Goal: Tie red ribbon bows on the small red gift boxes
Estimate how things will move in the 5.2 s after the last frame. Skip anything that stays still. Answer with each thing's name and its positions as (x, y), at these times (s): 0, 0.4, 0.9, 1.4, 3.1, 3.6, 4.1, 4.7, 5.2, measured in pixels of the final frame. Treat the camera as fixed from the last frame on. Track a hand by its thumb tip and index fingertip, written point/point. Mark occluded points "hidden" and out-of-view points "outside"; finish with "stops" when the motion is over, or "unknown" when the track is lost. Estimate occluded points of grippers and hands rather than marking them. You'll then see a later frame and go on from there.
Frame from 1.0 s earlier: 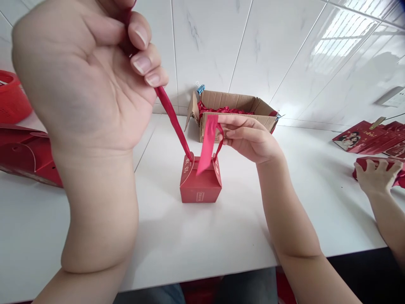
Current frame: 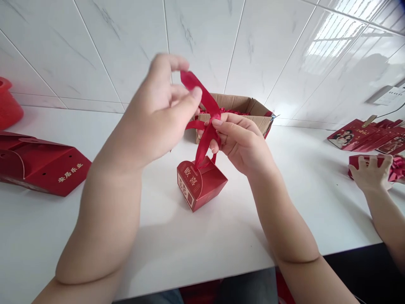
small red gift box: (202, 183) (206, 178) (208, 179) (212, 187) (202, 172) (201, 173) stops
red satin ribbon: (209, 127) (216, 129) (217, 148) (208, 145) (209, 129) (197, 154) (195, 160) (203, 161) (204, 162)
left hand: (200, 93)/(194, 68) (206, 128)/(203, 114) (202, 153)/(190, 155) unknown
right hand: (213, 119)/(216, 133) (221, 116)/(228, 127) (223, 115)/(224, 127) (216, 151)/(219, 162) (221, 125)/(227, 135) (226, 150)/(229, 157) (228, 150)/(233, 143) (214, 177)/(207, 161) (215, 166)/(215, 162)

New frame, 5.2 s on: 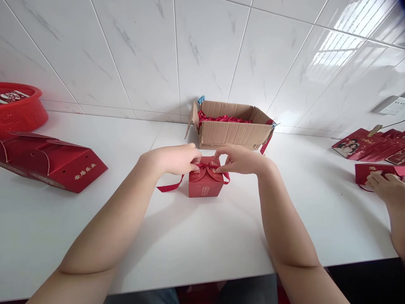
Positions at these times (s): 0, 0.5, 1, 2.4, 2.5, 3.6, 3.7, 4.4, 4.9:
red satin ribbon: (206, 166) (207, 167) (207, 166) (203, 167) (203, 168) (223, 161) (224, 160) (226, 162) (219, 163)
left hand: (198, 172)/(191, 172) (193, 169)/(189, 168) (193, 165)/(188, 164) (216, 163)/(214, 159) (216, 161)/(216, 164) (218, 168)/(222, 158) (217, 168)/(221, 160) (218, 164)/(218, 162) (215, 152)/(219, 153)
right hand: (216, 170)/(216, 166) (222, 172)/(229, 172) (226, 179)/(228, 177) (210, 166)/(210, 159) (208, 167)/(209, 161) (245, 159)/(243, 157) (242, 160)/(239, 156) (228, 165)/(238, 172) (223, 160)/(220, 165)

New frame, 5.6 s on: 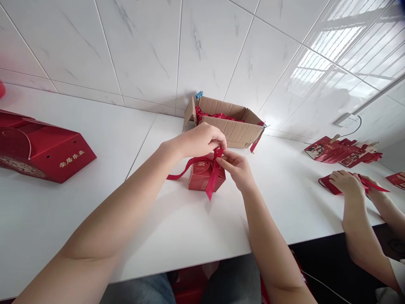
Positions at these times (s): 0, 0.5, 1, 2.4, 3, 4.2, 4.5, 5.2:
left hand: (217, 143)/(225, 153) (217, 145)/(230, 146) (220, 155)/(217, 154) (206, 164)/(202, 163) (218, 157)/(221, 160) (207, 162)/(212, 156) (220, 160)/(214, 154) (222, 155)/(216, 153)
right hand: (218, 159)/(215, 152) (215, 158)/(214, 159) (215, 157)/(214, 159) (217, 160)/(218, 162) (215, 159)/(214, 164) (214, 157)/(212, 165) (214, 157)/(212, 161) (215, 158)/(217, 156)

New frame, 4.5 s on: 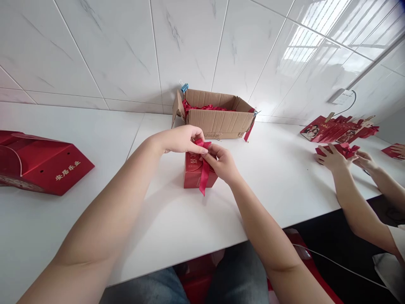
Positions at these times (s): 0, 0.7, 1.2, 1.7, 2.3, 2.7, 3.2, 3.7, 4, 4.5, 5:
red satin ribbon: (203, 152) (205, 151) (203, 151) (204, 150) (204, 144) (202, 145) (204, 144) (206, 145) (206, 144) (211, 145) (207, 147)
left hand: (208, 153)/(202, 148) (209, 148)/(203, 147) (204, 153)/(198, 147) (204, 149)/(197, 145) (206, 151)/(202, 144) (205, 152)/(204, 143) (205, 149)/(204, 142) (208, 148)/(206, 142) (207, 148)/(207, 143) (212, 144)/(213, 141) (204, 143)/(198, 128)
right hand: (201, 151)/(201, 155) (201, 152)/(205, 149) (198, 154)/(211, 149) (203, 152)/(209, 150) (207, 153)/(209, 147) (208, 152)/(202, 149) (208, 151)/(207, 148) (205, 151)/(206, 146) (204, 151)/(202, 153) (209, 147)/(205, 150) (204, 148)/(201, 150)

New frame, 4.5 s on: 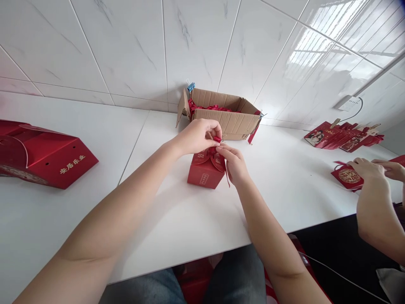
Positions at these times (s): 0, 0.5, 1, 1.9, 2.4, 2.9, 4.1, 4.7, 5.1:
small red gift box: (206, 169) (201, 168) (197, 179) (207, 187) (206, 187) stops
red satin ribbon: (217, 145) (213, 147) (203, 155) (204, 171) (201, 169) (199, 168) (201, 171) stops
left hand: (218, 144)/(220, 141) (210, 142)/(204, 127) (199, 158)/(199, 155) (202, 166)/(203, 168) (197, 163)/(200, 162) (193, 163)/(199, 161) (196, 163)/(194, 168) (189, 166)/(188, 172) (191, 164)/(189, 170)
right hand: (215, 147)/(210, 150) (210, 148)/(207, 149) (198, 159)/(195, 163) (222, 165)/(222, 164) (212, 164)/(205, 165) (214, 165)/(203, 166) (220, 166)/(204, 171) (222, 174)/(200, 175) (220, 164)/(220, 170)

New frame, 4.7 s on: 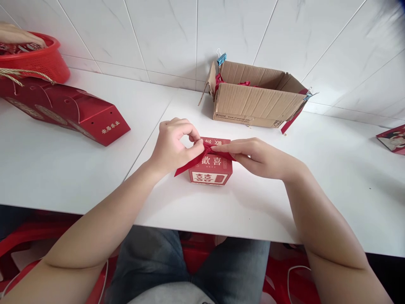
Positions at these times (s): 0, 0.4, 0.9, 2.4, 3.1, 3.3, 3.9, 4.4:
left hand: (199, 142)/(196, 146) (200, 139)/(197, 145) (202, 134)/(196, 143) (206, 146)/(213, 146) (206, 145)/(210, 147) (206, 143)/(209, 144) (201, 138)/(200, 142) (207, 144)/(208, 135)
right hand: (233, 156)/(207, 152) (232, 144)/(232, 151) (224, 144)/(223, 148) (220, 152)/(215, 153) (221, 155)/(214, 158) (222, 154)/(212, 149) (222, 155)/(215, 158) (222, 156)/(217, 159)

